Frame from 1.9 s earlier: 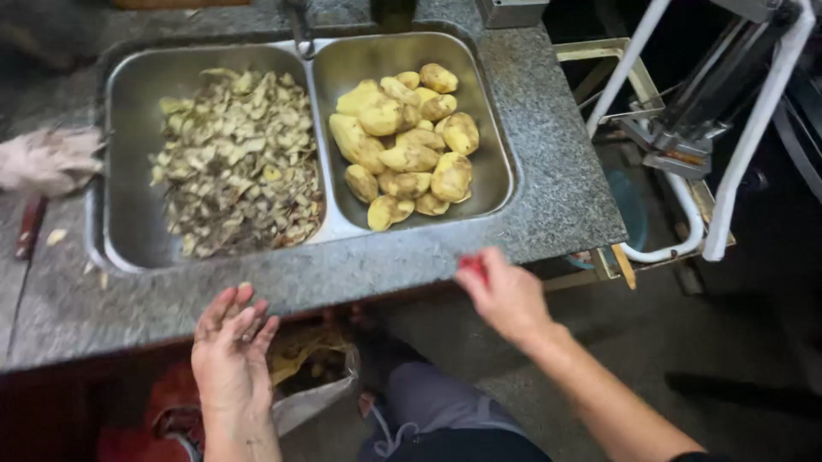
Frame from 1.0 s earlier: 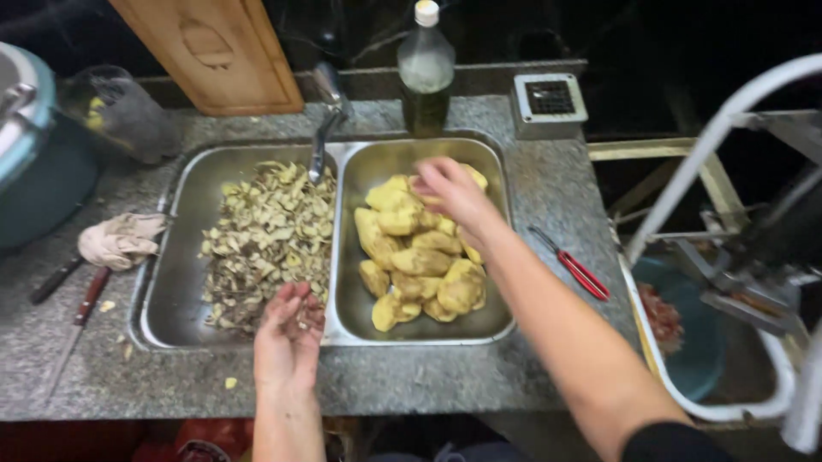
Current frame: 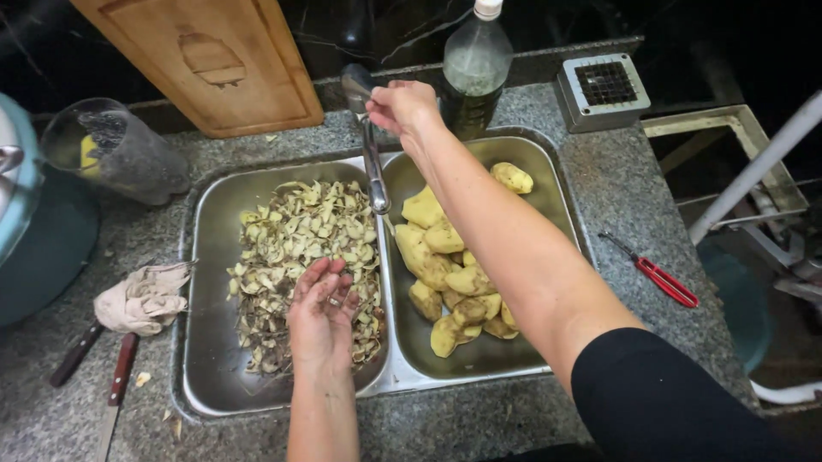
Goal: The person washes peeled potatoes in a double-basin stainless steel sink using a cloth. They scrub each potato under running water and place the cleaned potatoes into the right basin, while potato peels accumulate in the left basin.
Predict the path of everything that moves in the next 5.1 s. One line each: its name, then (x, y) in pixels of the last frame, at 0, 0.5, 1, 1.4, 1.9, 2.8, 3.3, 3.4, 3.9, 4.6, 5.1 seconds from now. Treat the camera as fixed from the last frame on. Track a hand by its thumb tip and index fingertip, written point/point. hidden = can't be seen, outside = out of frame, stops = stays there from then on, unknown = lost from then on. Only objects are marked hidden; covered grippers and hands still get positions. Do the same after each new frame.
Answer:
beige cloth: (141, 299) (141, 299) (141, 299) (141, 299) (141, 299) (212, 210) (391, 235) (383, 227) (384, 237) (416, 213) (420, 246)
left hand: (335, 279)/(326, 262) (327, 232)/(345, 231) (396, 259)/(377, 204) (411, 245)/(389, 213) (363, 194)/(379, 201) (201, 217)/(187, 219) (363, 204)/(393, 186) (368, 207)/(396, 182) (373, 207)/(387, 202) (391, 209)/(387, 207) (414, 222)/(409, 215)
right hand: (373, 91)/(388, 87) (361, 213)/(359, 222) (356, 238)/(360, 209) (359, 214)/(366, 196) (308, 238)/(320, 217) (349, 219)/(355, 232) (372, 277)/(360, 257) (373, 254)/(359, 235) (383, 251)/(394, 232) (438, 181)/(433, 187) (420, 232)/(432, 215)

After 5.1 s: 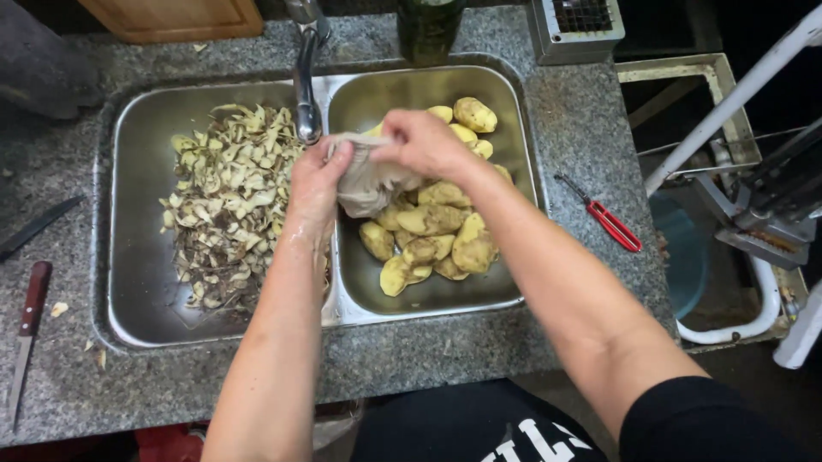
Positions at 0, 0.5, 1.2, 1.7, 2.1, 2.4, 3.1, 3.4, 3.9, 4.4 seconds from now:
beige cloth: (369, 176) (416, 133) (366, 198) (369, 195) (447, 172) (488, 133) (395, 174) (392, 185) (383, 177) (379, 156)
peeled oval potato: (386, 143) (386, 143) (386, 143) (386, 143) (386, 143) (394, 147) (338, 130) (348, 152) (355, 163) (352, 166)
left hand: (363, 148)/(359, 141) (342, 172)/(334, 167) (272, 184)/(284, 157) (361, 147)/(345, 149) (406, 175)/(386, 149) (430, 168)/(397, 146) (332, 132)/(338, 143) (339, 132)/(344, 131) (334, 137)/(351, 150) (323, 144)/(360, 161)
right hand: (370, 161)/(385, 144) (467, 57)/(466, 61) (276, 151)/(301, 137) (362, 150)/(338, 153) (482, 96)/(477, 115) (539, 84)/(512, 79) (331, 121)/(354, 123) (351, 102)/(351, 125) (358, 106)/(353, 125) (335, 134)/(348, 124)

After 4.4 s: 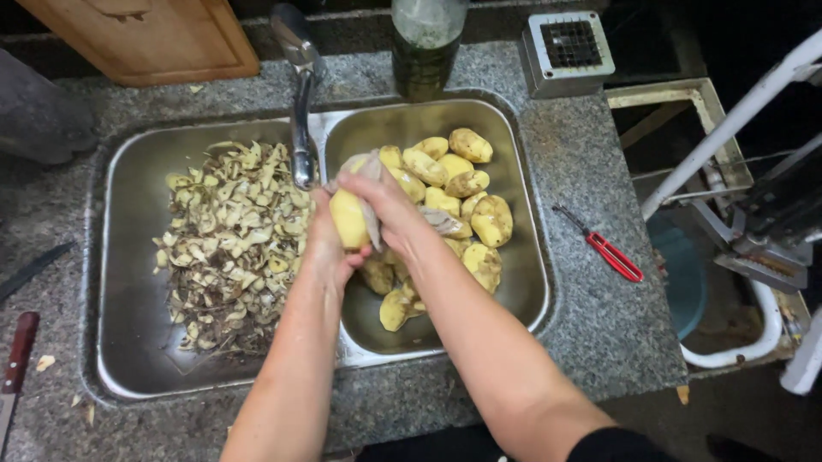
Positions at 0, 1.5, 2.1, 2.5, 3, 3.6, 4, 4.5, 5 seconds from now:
beige cloth: (376, 199) (407, 227) (467, 213) (399, 177) (356, 175) (350, 143) (355, 143) (381, 183) (407, 207)
peeled oval potato: (349, 212) (373, 181) (392, 140) stops
peeled oblong potato: (408, 186) (408, 186) (415, 193) (395, 218) (354, 202) (349, 198) (360, 193) (358, 202) (357, 205)
left hand: (319, 187)/(357, 201) (343, 155)/(358, 167) (418, 230)/(412, 181) (372, 166)/(379, 168) (327, 178)/(337, 181) (323, 175)/(350, 186) (333, 159)/(363, 173) (336, 182)/(348, 189) (337, 165)/(344, 176)
right hand: (332, 178)/(344, 165) (379, 204)/(391, 196) (486, 207)/(488, 167) (374, 199)/(400, 153) (341, 170)/(364, 157) (341, 129)/(345, 139) (361, 128)/(359, 144) (371, 137)/(359, 148) (345, 152)/(351, 147)

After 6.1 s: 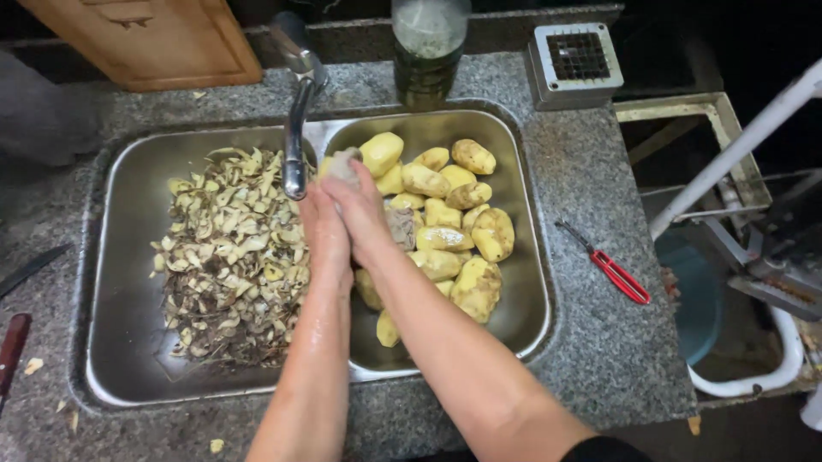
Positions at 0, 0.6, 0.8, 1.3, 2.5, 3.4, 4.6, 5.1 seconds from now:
beige cloth: (379, 205) (401, 227) (390, 199) (483, 222) (418, 204) (398, 212) (400, 213) (389, 242)
peeled oblong potato: (329, 180) (381, 180) (364, 142) (385, 189) stops
large long peeled potato: (374, 256) (374, 256) (382, 254) (390, 254) (352, 232) (331, 211) (332, 232) (360, 231)
left hand: (315, 178)/(318, 176) (349, 209)/(350, 199) (377, 275)/(377, 222) (385, 271)/(399, 235) (349, 209)/(335, 192) (342, 182)/(348, 195) (327, 192)/(332, 182) (333, 205)/(356, 197)
right hand: (315, 173)/(337, 159) (393, 160)/(399, 190) (388, 156)/(388, 157) (496, 181)/(491, 175) (348, 161)/(351, 171) (340, 213)/(357, 179) (335, 170)/(337, 155) (364, 176)/(361, 190)

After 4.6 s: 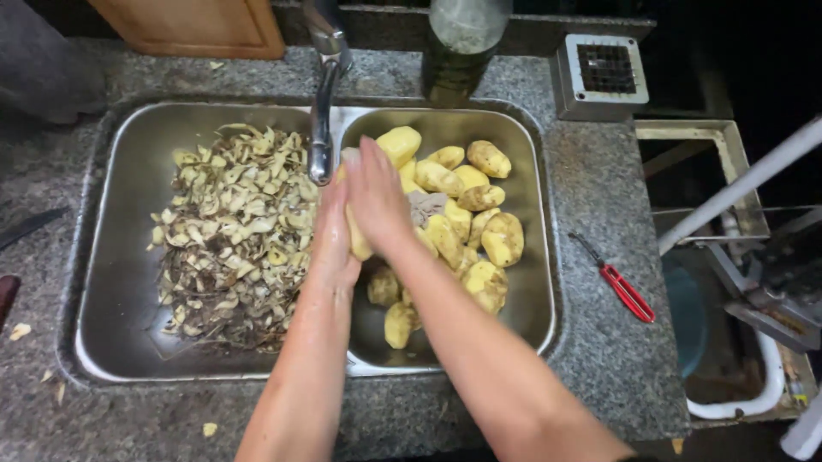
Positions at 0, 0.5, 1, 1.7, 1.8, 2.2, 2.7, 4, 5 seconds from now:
beige cloth: (421, 205) (413, 234) (418, 225) (409, 217) (413, 214) (390, 222) stops
knife with reddish wooden handle: (6, 298) (6, 298) (6, 298) outside outside (362, 166) (350, 199) (441, 222) (340, 260)
large long peeled potato: (356, 218) (378, 220) (369, 206) (338, 238) (346, 237) (365, 245) (365, 245) (352, 214) (268, 265)
left hand: (347, 177)/(350, 168) (348, 192)/(371, 185) (344, 204)/(358, 198) outside (36, 254)/(24, 247) (376, 172)/(371, 166) (333, 231)/(330, 219) (387, 234)/(343, 200) (294, 286)/(259, 227)
right hand: (355, 155)/(356, 140) (388, 164)/(380, 178) (349, 195)/(381, 179) (318, 190)/(346, 172) (331, 189)/(362, 172) (376, 161)/(380, 170) (394, 186)/(392, 176) (462, 224)/(448, 209) (327, 247)/(336, 245)

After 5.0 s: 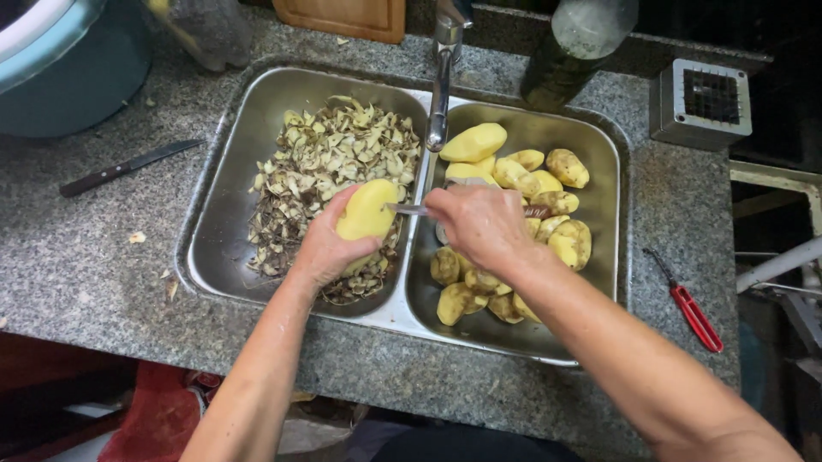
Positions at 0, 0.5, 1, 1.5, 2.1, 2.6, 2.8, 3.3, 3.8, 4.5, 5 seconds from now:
knife with reddish wooden handle: (462, 210) (408, 261) (423, 218) (369, 255) (409, 218) (402, 217) (358, 246) (356, 236) (386, 232) (383, 220) (373, 204)
large long peeled potato: (366, 218) (345, 220) (326, 246) (311, 234) (305, 239) (308, 231) (295, 230) (300, 234) (282, 241) (296, 238) (318, 219)
left hand: (382, 243)/(360, 185) (370, 236)/(330, 188) (346, 268)/(321, 209) (336, 258)/(301, 199) (329, 254)/(289, 203) (321, 267)/(305, 201) (323, 260)/(290, 198) (319, 265)/(294, 204) (303, 259)/(271, 200) (319, 243)/(278, 200) (341, 249)/(307, 197)
right hand: (425, 211)/(432, 212) (387, 231)/(380, 250) (382, 227)/(401, 231) (350, 241)/(363, 271) (374, 221)/(395, 230) (365, 227)/(373, 239) (340, 239)/(358, 265) (349, 237)/(355, 251) (347, 236)/(360, 237) (356, 224)/(371, 218) (343, 210)/(357, 205)

